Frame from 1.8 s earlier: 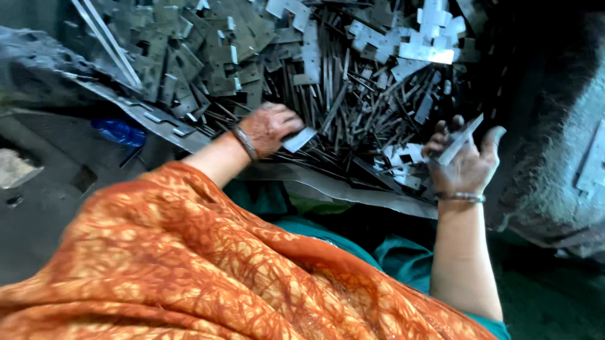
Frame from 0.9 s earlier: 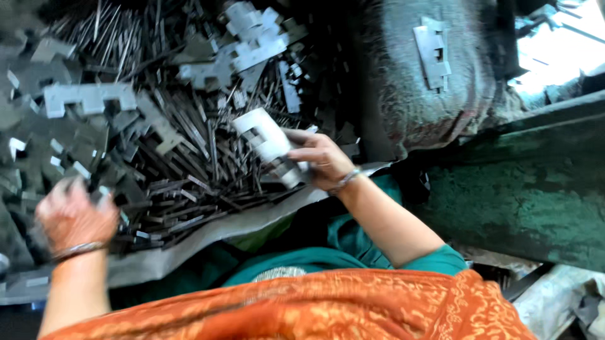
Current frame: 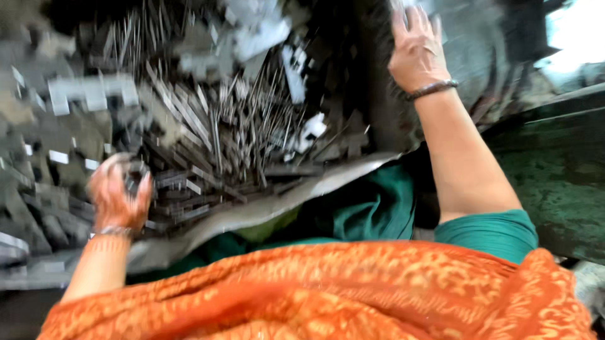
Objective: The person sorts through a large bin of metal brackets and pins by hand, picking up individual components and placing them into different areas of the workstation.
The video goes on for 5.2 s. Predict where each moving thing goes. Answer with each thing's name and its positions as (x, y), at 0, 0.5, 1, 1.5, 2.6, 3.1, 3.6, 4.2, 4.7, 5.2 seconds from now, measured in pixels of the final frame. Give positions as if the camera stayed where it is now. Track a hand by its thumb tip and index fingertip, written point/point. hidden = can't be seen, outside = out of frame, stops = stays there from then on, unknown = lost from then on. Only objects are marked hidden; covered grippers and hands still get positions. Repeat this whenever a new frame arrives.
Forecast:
notched steel hinge leaf: (406, 13) (394, 47) (394, 47) hidden hidden hidden hidden hidden hidden hidden
flat steel hinge leaf: (414, 13) (405, 44) (405, 44) hidden hidden hidden hidden hidden hidden hidden
notched steel hinge leaf: (132, 175) (127, 180) (230, 168) (178, 179) (467, 9) (435, 38) stops
flat steel hinge leaf: hidden hidden (270, 128) (279, 139) (474, 8) (443, 38) stops
notched steel hinge leaf: hidden hidden hidden hidden hidden (140, 180) (147, 187) (137, 192) (146, 189) (151, 187)
bunch of steel hinge leaves: hidden hidden hidden hidden (305, 144) (305, 144) (286, 154) (293, 148) (281, 151) (222, 156)
left hand: (148, 181)/(126, 164) (139, 191)/(137, 178) (214, 179)/(219, 165) (176, 170)/(180, 156) (115, 191)/(109, 185) (149, 212)/(142, 197) (150, 218)/(141, 207) (143, 222)/(136, 217) (148, 213)/(140, 216) (168, 204)/(147, 201)
right hand: (391, 52)/(386, 13) (308, 141)/(306, 140) (295, 131)/(276, 118) (269, 137)/(260, 110) (458, 24)/outside (326, 125)/(345, 105) (324, 122)/(353, 104) (336, 131)/(343, 104) (336, 132)/(332, 117) (258, 120)/(255, 102)

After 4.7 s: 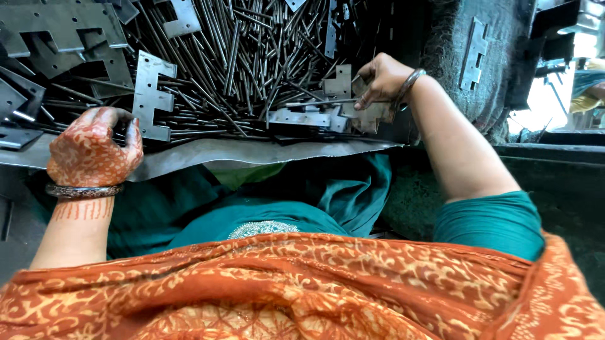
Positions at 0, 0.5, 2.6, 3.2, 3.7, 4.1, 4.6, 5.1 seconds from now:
notched steel hinge leaf: (151, 95) (160, 95) (189, 109) (418, 39) (457, 77) (457, 77) (457, 77) hidden
flat steel hinge leaf: hidden hidden (232, 76) (425, 47) (461, 80) (461, 80) (461, 80) hidden
bunch of steel hinge leaves: (331, 106) (269, 88) hidden (216, 92) (216, 92) hidden hidden hidden
notched steel hinge leaf: hidden hidden hidden hidden (67, 71) (25, 51) (42, 94) (116, 111)
flat steel hinge leaf: hidden hidden hidden hidden hidden (189, 100) (269, 81) (197, 65)
left hand: (130, 127)/(119, 127) (157, 124)/(130, 111) (168, 88)/(184, 79) (131, 109)/(94, 68) (102, 96)/(92, 67) outside (89, 82)/(88, 77) (126, 81)/(140, 63)
right hand: (358, 109)/(356, 93) (292, 66)/(294, 45) (263, 93)/(256, 44) (416, 70)/(411, 52) (401, 53)/(413, 24) (204, 120)/(200, 81) (307, 62)/(309, 51) (246, 98)/(240, 66)

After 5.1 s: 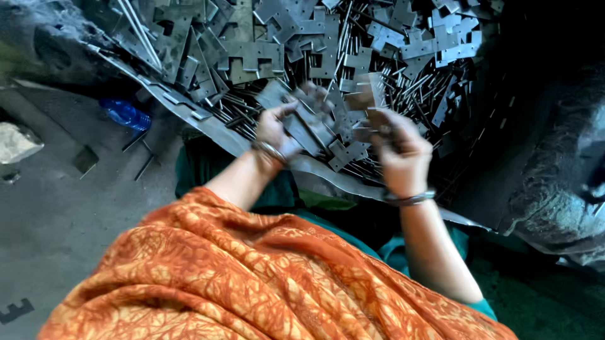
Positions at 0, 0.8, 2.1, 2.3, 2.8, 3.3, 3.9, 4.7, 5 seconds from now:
notched steel hinge leaf: (298, 118) outside outside hidden hidden hidden hidden hidden hidden
flat steel hinge leaf: (367, 106) outside outside hidden hidden hidden hidden hidden hidden
notched steel hinge leaf: hidden hidden (302, 72) (307, 114) (428, 121) (509, 148) outside stops
flat steel hinge leaf: hidden hidden (460, 138) (407, 126) (430, 127) (512, 152) outside stops
notched steel hinge leaf: hidden hidden hidden hidden hidden hidden (248, 80) (285, 97) (300, 107)
flat steel hinge leaf: hidden hidden hidden hidden hidden hidden (340, 106) (417, 147) (399, 123)
left hand: (295, 100)/(308, 91) (260, 84)/(262, 55) (296, 87)/(299, 79) (309, 101)/(319, 88) (324, 115)/(312, 90) (253, 81)/(253, 62) (246, 88)/(238, 74) (272, 96)/(281, 91) (312, 103)/(318, 96)
right hand: (372, 138)/(379, 114) outside (479, 118)/(467, 118) (406, 130)/(417, 99) (440, 147)/(439, 120) unknown

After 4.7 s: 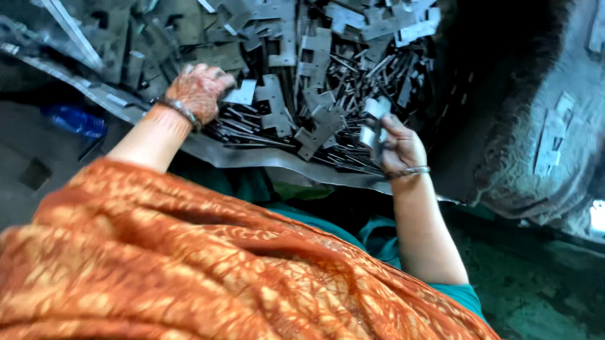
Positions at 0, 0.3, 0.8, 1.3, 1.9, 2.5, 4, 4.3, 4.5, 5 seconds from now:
notched steel hinge leaf: (234, 92) (249, 101) (302, 103) (585, 87) (561, 120) (561, 120) (561, 120) (561, 120) hidden hidden
flat steel hinge leaf: (376, 127) (352, 106) (310, 109) (588, 91) (565, 124) (565, 124) (565, 124) (565, 124) hidden hidden
notched steel hinge leaf: hidden hidden hidden hidden (161, 65) (242, 97) (445, 133) outside outside hidden
flat steel hinge leaf: (320, 134) (320, 134) (320, 134) (320, 134) (320, 134) (326, 138) (462, 138) outside outside hidden
left hand: (220, 92)/(229, 85) (261, 95)/(267, 87) (317, 118)/(320, 108) (176, 59)/(144, 43) (161, 63)/(156, 47) (229, 109)/(236, 96) (244, 81)/(219, 61) (247, 97)/(220, 76) (252, 102)/(234, 79) (206, 114)/(205, 105)
right hand: (384, 114)/(376, 105) (363, 125)/(357, 111) (325, 149)/(324, 109) (563, 108)/(584, 94) (484, 99)/(516, 70) (348, 134)/(341, 125) (460, 146)/(465, 114) outside outside (484, 98)/(483, 86)

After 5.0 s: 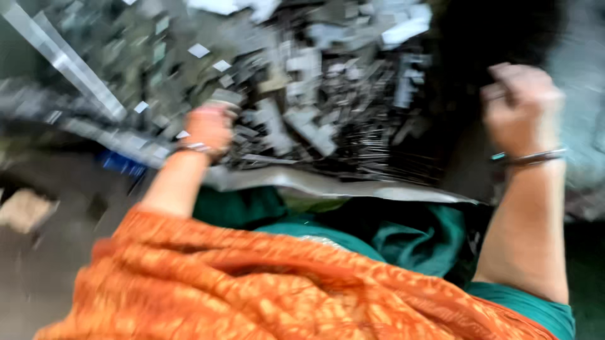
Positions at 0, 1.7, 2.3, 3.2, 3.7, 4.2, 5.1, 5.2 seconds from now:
notched steel hinge leaf: hidden hidden (223, 109) (247, 126) (294, 151) (429, 99) outside outside
flat steel hinge leaf: hidden (285, 124) (285, 124) (319, 128) (326, 130) (432, 107) outside outside
left hand: (222, 125)/(221, 117) (257, 104)/(241, 76) (228, 114)/(228, 111) (244, 124)/(249, 121) (288, 129)/(305, 122) (238, 121)/(216, 87) (214, 126)/(200, 102) (224, 128)/(220, 113)
right hand: (497, 92)/(495, 79) outside (310, 143)/(318, 118) (346, 134)/(340, 120) (334, 140)/(338, 97) (441, 116)/(443, 98) (408, 89)/(468, 42) (412, 87)/(472, 44)

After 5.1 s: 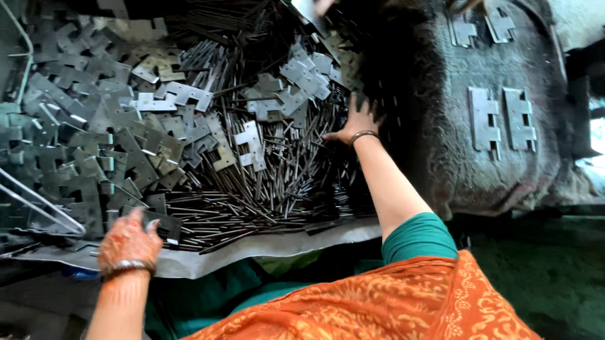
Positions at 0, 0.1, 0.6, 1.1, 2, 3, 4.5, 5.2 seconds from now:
notched steel hinge leaf: (161, 225) (164, 225) (181, 233) (176, 235) (165, 232) (190, 209) (347, 130) (458, 140)
bunch of steel hinge leaves: hidden hidden (349, 119) (356, 114) (319, 171) (262, 177) (277, 179) (277, 179)
notched steel hinge leaf: hidden hidden hidden hidden hidden hidden (161, 222) (208, 216)
left hand: (160, 223)/(142, 206) (168, 223)/(162, 210) (161, 227)/(152, 219) (163, 225)/(156, 219) (159, 226)/(154, 222) (205, 198)/(205, 197) (177, 223)/(126, 202) (213, 217)/(211, 208)
right hand: (325, 138)/(357, 92) (329, 136)/(362, 92) (349, 133)/(368, 98) (361, 126)/(375, 95) (318, 176)/(314, 151) (243, 206)/(258, 169) (372, 144)/(368, 129) (296, 179)/(288, 155)

